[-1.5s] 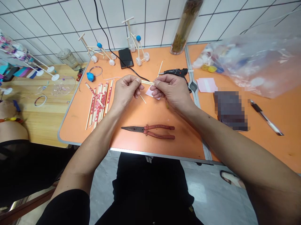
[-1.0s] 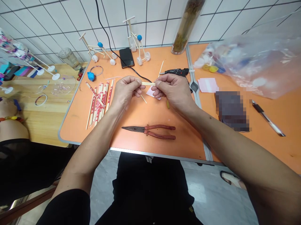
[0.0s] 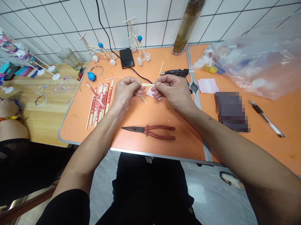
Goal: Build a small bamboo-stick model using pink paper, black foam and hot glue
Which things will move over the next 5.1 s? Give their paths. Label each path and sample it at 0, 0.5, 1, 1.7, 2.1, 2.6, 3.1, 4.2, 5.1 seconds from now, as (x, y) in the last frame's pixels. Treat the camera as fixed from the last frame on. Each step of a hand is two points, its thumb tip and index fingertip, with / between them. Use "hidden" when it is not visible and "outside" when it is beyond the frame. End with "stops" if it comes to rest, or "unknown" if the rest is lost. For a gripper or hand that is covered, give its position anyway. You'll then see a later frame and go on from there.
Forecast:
left hand: (144, 82)/(139, 83) (144, 83)/(139, 84) (143, 83)/(140, 84) (145, 82)/(140, 84) (145, 73)/(140, 81) (145, 76)/(141, 81) (149, 79)/(143, 84) (148, 85)/(144, 87) (145, 84)/(141, 85)
right hand: (149, 83)/(157, 84) (150, 83)/(157, 84) (150, 83)/(157, 84) (150, 82)/(157, 83) (151, 82)/(158, 83) (152, 81)/(158, 83) (150, 83)/(156, 85) (149, 87)/(153, 89) (152, 90)/(148, 84)

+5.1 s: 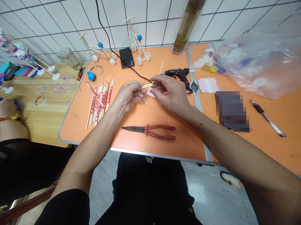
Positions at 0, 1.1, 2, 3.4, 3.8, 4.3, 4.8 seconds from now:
pair of short bamboo sticks: (147, 86) (149, 86) (150, 81) (148, 82) (150, 83) (150, 78) (150, 80)
left hand: (145, 83)/(141, 85) (150, 75)/(143, 84) (152, 84)/(146, 81) (150, 81)/(144, 83) (151, 79)/(143, 85) (150, 78)/(143, 73) (149, 74)/(142, 75)
right hand: (152, 90)/(148, 83) (151, 88)/(151, 88) (149, 85)/(155, 83) (150, 87)/(154, 83) (150, 83)/(157, 84) (154, 76)/(161, 79) (153, 78)/(159, 80)

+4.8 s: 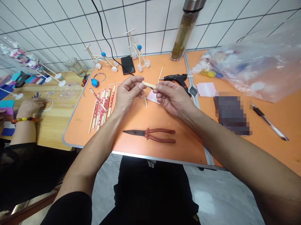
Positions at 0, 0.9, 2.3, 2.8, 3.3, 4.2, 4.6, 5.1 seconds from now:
pair of short bamboo sticks: (150, 86) (149, 87) (140, 83) (138, 83) (139, 85) (137, 94) stops
black hot glue gun: (178, 79) (178, 79) hidden (179, 65) (162, 80) (154, 89) (151, 89) (151, 89)
left hand: (148, 81)/(142, 81) (144, 81)/(140, 89) (135, 80)/(132, 86) (134, 81)/(131, 86) (134, 82)/(132, 87) (131, 91)/(133, 95) stops

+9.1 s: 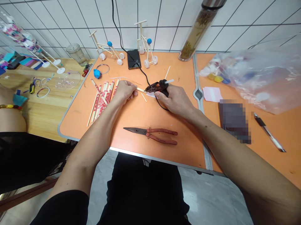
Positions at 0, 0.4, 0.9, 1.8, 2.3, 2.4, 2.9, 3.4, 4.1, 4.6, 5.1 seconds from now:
black hot glue gun: (159, 88) (159, 87) (160, 87) (157, 87) (159, 87) (160, 87) (160, 88) (161, 88) (187, 76) (186, 79) (183, 79)
right hand: (156, 92)/(156, 93) (156, 93)/(157, 94) (158, 93)/(158, 94) (154, 92)/(155, 93) (155, 93)/(157, 94) (156, 93)/(157, 94) (158, 93)/(160, 96) (158, 94)/(160, 96) (179, 76)/(186, 77) (183, 82)/(189, 79) (179, 89)/(197, 66)

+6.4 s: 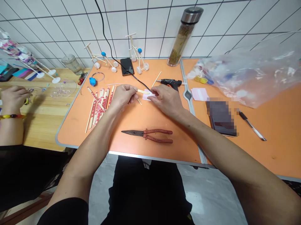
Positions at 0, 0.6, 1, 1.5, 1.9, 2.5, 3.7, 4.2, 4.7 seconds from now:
left hand: (137, 89)/(137, 94) (138, 89)/(137, 94) (137, 88)/(137, 94) (140, 83)/(137, 90) (142, 82)/(138, 90) stops
right hand: (150, 96)/(150, 94) (151, 94)/(149, 95) (150, 96)/(149, 92) (149, 93)/(152, 89) (149, 93)/(152, 89) stops

